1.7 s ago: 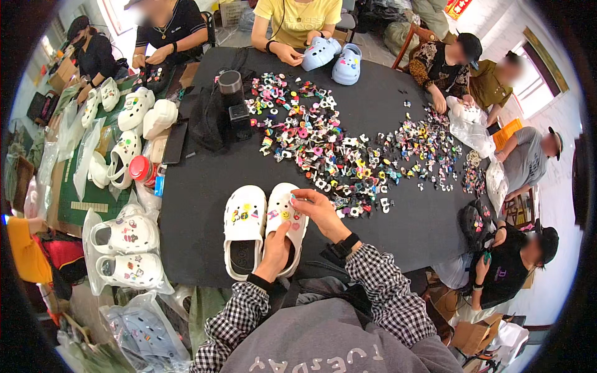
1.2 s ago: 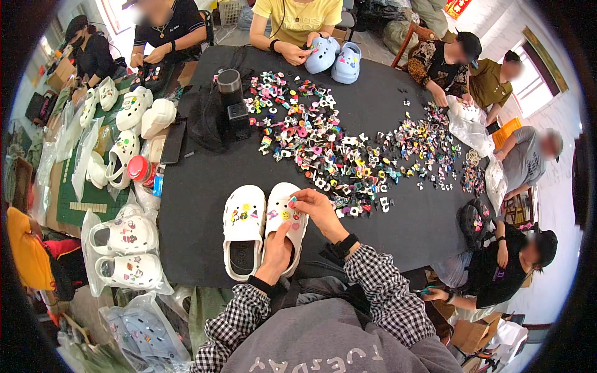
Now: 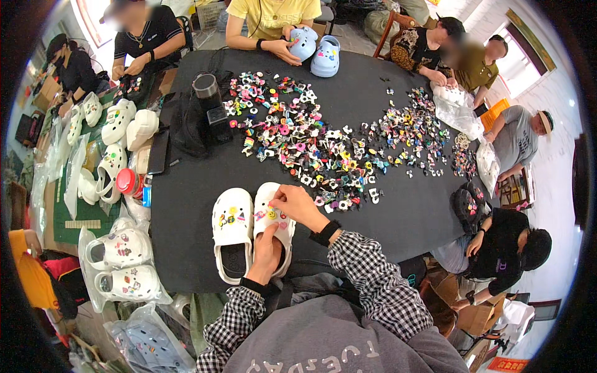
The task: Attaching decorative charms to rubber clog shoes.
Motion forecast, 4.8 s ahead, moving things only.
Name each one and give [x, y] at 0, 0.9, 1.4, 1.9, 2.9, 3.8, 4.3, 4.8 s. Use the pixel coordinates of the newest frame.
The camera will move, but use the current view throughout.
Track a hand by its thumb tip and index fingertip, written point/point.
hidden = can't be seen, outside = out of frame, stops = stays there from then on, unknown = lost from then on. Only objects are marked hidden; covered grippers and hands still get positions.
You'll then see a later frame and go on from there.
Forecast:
small pink charm: hidden hidden hidden hidden hidden [375, 200] [373, 203] [358, 204]
right hand: [272, 203]/[279, 201] [274, 204]/[276, 199] [273, 209]/[270, 181] [266, 212]/[267, 184] [341, 197]/[341, 187] [373, 201]/[376, 197] [378, 201]/[374, 199] [365, 205]/[360, 199]

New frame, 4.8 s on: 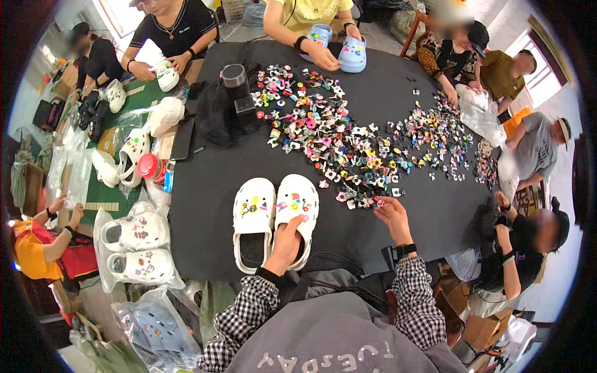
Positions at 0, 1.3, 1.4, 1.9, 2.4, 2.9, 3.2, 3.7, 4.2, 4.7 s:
left hand: [301, 218]/[304, 211] [247, 220]/[253, 208] stops
right hand: [386, 204]/[382, 198] [368, 197]/[366, 192] [385, 196]/[385, 191] [393, 197]/[395, 187] [398, 191]/[397, 187] [392, 182]/[394, 176] [398, 183]/[396, 181] [386, 187]/[387, 181] [381, 194]/[380, 189] [392, 191]/[393, 187]

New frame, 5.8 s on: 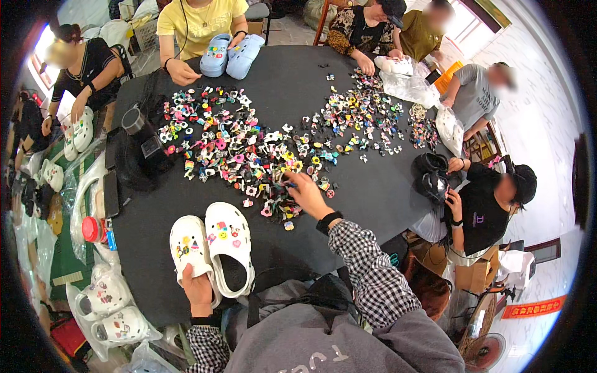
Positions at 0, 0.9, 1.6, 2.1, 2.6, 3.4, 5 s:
pink ring-shaped charm: hidden [311, 177] [287, 181] hidden hidden hidden hidden
right hand: [291, 189]/[287, 174] [313, 172]/[315, 169] [289, 187]/[287, 184] [295, 198]/[296, 193] [291, 182]/[292, 172] [306, 196]/[309, 193] [188, 244]/[181, 237]

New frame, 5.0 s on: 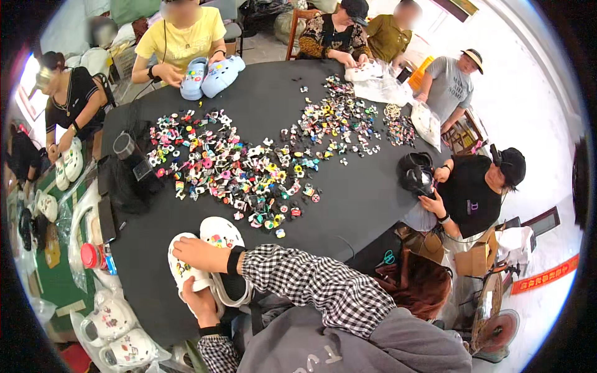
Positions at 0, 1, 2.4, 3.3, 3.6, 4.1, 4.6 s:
pink and cream charm: hidden hidden [187, 247] [180, 258] [181, 260] hidden hidden
left hand: [189, 278]/[189, 266] [194, 280]/[193, 270] [194, 272]/[193, 263] [197, 271]/[195, 261] [198, 271]/[196, 262] [200, 271]/[198, 261] [205, 271]/[203, 261]
right hand: [185, 261]/[178, 254] [185, 263]/[188, 261] [197, 241]/[198, 235] [191, 254]/[192, 247] [190, 254]/[196, 246] [193, 252]/[187, 229] [198, 256]/[190, 233]

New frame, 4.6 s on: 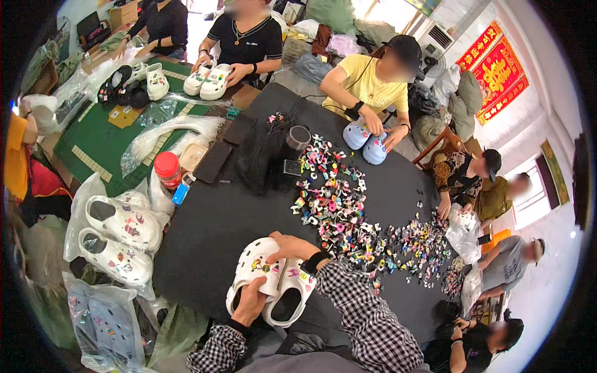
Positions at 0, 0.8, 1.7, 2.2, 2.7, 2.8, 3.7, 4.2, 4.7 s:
left hand: [263, 278]/[264, 268] [249, 268]/[264, 262] [255, 285]/[258, 273] [254, 291]/[256, 277] [246, 288]/[255, 277] [235, 291]/[249, 280] [221, 302]/[225, 293] [261, 306]/[250, 285] [277, 301]/[260, 285]
right hand: [267, 263]/[271, 239] [306, 273]/[308, 261] [283, 283]/[289, 271] [275, 304]/[275, 300] [266, 333]/[260, 326] [268, 335]/[263, 329] [249, 345]/[246, 340] [307, 315]/[305, 310] [301, 306]/[306, 285]

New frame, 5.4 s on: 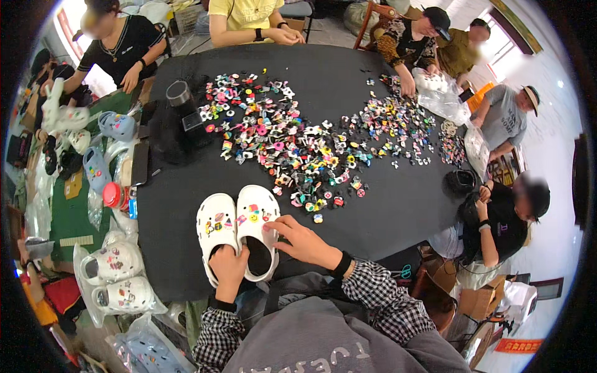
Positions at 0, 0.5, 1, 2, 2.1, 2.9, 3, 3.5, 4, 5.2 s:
left hand: [243, 246]/[234, 251] [244, 245]/[232, 252] [242, 246]/[231, 252] [242, 246]/[232, 252] [243, 246]/[232, 252] [243, 246]/[233, 252] [243, 246]/[233, 251] [243, 246]/[233, 252] [243, 246]/[233, 250] [245, 271]/[233, 258]
right hand: [279, 242]/[271, 224] [304, 184]/[300, 170] [323, 193]/[319, 187] [294, 186]/[286, 182] [292, 187]/[284, 182] [318, 180]/[319, 177] [313, 184]/[312, 179] [300, 191]/[297, 185] [308, 186]/[302, 183] [248, 271]/[238, 256]

